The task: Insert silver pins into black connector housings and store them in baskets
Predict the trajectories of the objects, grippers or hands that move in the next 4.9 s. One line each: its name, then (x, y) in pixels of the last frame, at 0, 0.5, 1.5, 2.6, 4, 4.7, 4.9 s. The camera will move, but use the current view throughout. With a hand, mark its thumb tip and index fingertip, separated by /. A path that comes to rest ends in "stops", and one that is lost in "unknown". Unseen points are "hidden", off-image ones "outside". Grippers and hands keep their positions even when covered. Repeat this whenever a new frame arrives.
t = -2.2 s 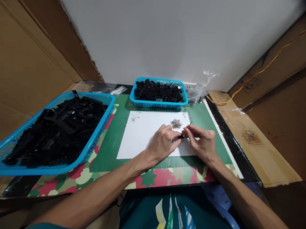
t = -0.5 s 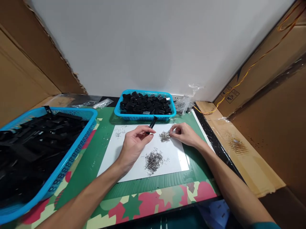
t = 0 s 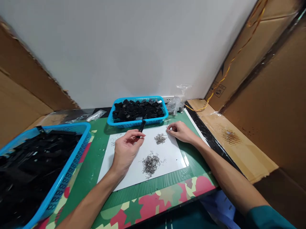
black connector housing: (142, 127) (147, 128) (150, 133) (152, 137) (154, 137) (161, 149) (164, 152)
left hand: (147, 137)/(145, 136) (151, 138)/(153, 137) (155, 142)/(155, 142) (153, 145)/(155, 148) (155, 146)/(156, 149) (161, 154)/(165, 149) (163, 158)/(166, 155)
right hand: (168, 131)/(168, 133) (167, 134)/(168, 135) (154, 144)/(156, 144) (158, 147)/(156, 148) (156, 146)/(157, 147) (170, 144)/(176, 145) (171, 149)/(174, 152)

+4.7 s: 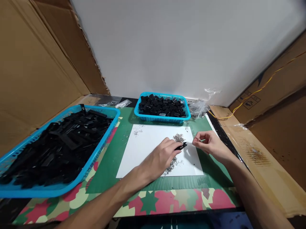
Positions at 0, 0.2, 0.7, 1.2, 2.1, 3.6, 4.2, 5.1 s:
black connector housing: (181, 146) (183, 149) (183, 149) (184, 150) (184, 150) (185, 149) (182, 142) (156, 94)
thin metal rod tool: (192, 142) (192, 143) (192, 140) (192, 143) (191, 133) (195, 135) (202, 133) (187, 148)
left hand: (181, 151)/(185, 147) (181, 155)/(185, 153) (183, 156)/(185, 154) (182, 156)/(186, 155) (182, 157)/(185, 155) (179, 153)/(185, 156) (180, 149)/(184, 142) (161, 95)/(158, 91)
right hand: (191, 144)/(196, 146) (189, 148)/(192, 152) (189, 147)/(191, 149) (190, 147)/(191, 151) (196, 136)/(192, 135) (191, 137)/(191, 141) (198, 133)/(197, 137) (188, 147)/(184, 151)

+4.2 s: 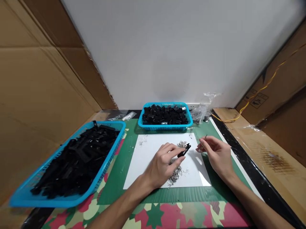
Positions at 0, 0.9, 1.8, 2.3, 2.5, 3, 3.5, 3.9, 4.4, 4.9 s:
black connector housing: (184, 150) (158, 103) hidden hidden hidden hidden hidden hidden hidden hidden
black connector housing: hidden hidden hidden (104, 129) (103, 128) (134, 124) (178, 141) stops
thin metal rod tool: (204, 139) (191, 155) (189, 159) (189, 162) (188, 164) (189, 163) (189, 160) (188, 154) (187, 157) (189, 156)
left hand: (183, 158)/(186, 149) (163, 103)/(160, 100) (107, 129)/(108, 123) (110, 131)/(105, 126) (110, 131)/(105, 130) (137, 125)/(136, 124) (178, 143)/(177, 138) (176, 144)/(178, 142) (176, 142)/(179, 145) (177, 144)/(180, 148)
right hand: (200, 140)/(200, 143) (191, 154)/(188, 158) (193, 161)/(187, 163) (190, 163)/(188, 166) (190, 168)/(187, 169) (191, 167)/(190, 170) (189, 164)/(188, 166) (186, 155)/(186, 158) (188, 157)/(185, 159) (188, 159)/(188, 161)

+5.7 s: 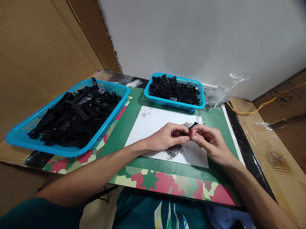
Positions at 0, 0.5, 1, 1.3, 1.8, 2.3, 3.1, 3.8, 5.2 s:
black connector housing: (191, 128) (191, 126) (187, 121) (188, 119) (191, 124) (192, 127) (192, 127) (192, 127) (193, 138)
thin metal rod tool: (198, 130) (200, 129) (199, 135) (199, 138) (198, 144) (197, 146) (200, 149) (198, 145) (200, 123)
left hand: (193, 139)/(194, 140) (192, 134)/(191, 138) (189, 129)/(189, 133) (188, 129)/(192, 124) (191, 134)/(194, 117) (190, 135)/(195, 120) (190, 137)/(195, 119) (188, 136)/(198, 123) (188, 142)/(188, 138)
right hand: (191, 138)/(194, 140) (193, 134)/(194, 136) (190, 132)/(190, 133) (197, 132)/(197, 133) (197, 136)/(193, 138) (196, 137)/(190, 139) (195, 138)/(192, 142) (194, 139)/(190, 140) (193, 128)/(195, 127)

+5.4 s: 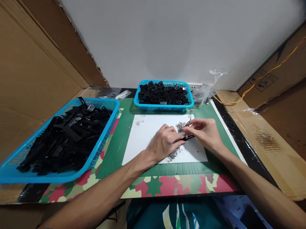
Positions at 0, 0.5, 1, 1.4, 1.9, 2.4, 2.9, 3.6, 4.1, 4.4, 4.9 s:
black connector housing: (187, 137) (186, 138) (189, 138) (182, 121) (178, 119) (179, 122) (180, 123) (179, 122) (178, 122) (178, 122) (182, 124)
thin metal rod tool: (190, 120) (192, 124) (196, 118) (193, 129) (189, 136) (187, 135) (188, 135) hidden hidden hidden (200, 138)
left hand: (185, 141)/(183, 140) (186, 140)/(182, 142) (186, 141)/(186, 138) (176, 124)/(175, 121) (180, 128)/(178, 126) (179, 133)/(186, 133) (182, 137)/(184, 136) (185, 134)/(183, 135) (185, 134)/(185, 134) (183, 133)/(184, 135) (182, 134)/(184, 124)
right hand: (182, 130)/(185, 129) (183, 131)/(188, 133) (190, 122)/(193, 126) (194, 128)/(196, 131) (190, 136)/(187, 138) (187, 135)/(187, 136) (187, 135)/(187, 137) (185, 131)/(182, 135) (188, 132)/(185, 134) (187, 133)/(183, 134) (193, 129)/(192, 131)

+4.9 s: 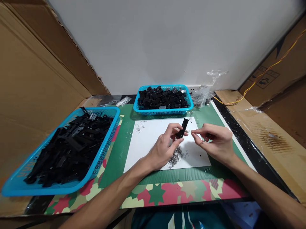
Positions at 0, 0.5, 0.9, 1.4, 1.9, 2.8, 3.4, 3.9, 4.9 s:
black connector housing: (183, 128) (184, 133) (183, 135) (184, 135) (185, 132) (189, 140) (186, 142) (186, 142) (181, 127)
thin metal rod tool: (201, 142) (194, 152) (192, 155) (193, 154) (198, 148) (192, 124) (192, 126) (193, 128) hidden
left hand: (183, 139)/(184, 129) (181, 141)/(185, 125) (178, 141)/(185, 128) (177, 142)/(187, 129) (182, 142)/(189, 127) (186, 145)/(186, 140) (188, 146)/(186, 144) (188, 145)/(185, 147) (177, 128)/(174, 128)
right hand: (194, 134)/(192, 135) (190, 141)/(188, 146) (190, 141)/(186, 144) (189, 143)/(186, 145) (194, 139)/(187, 141) (196, 131)/(187, 128) (184, 135)/(188, 131) (185, 136)/(189, 136) (192, 133)/(189, 137)

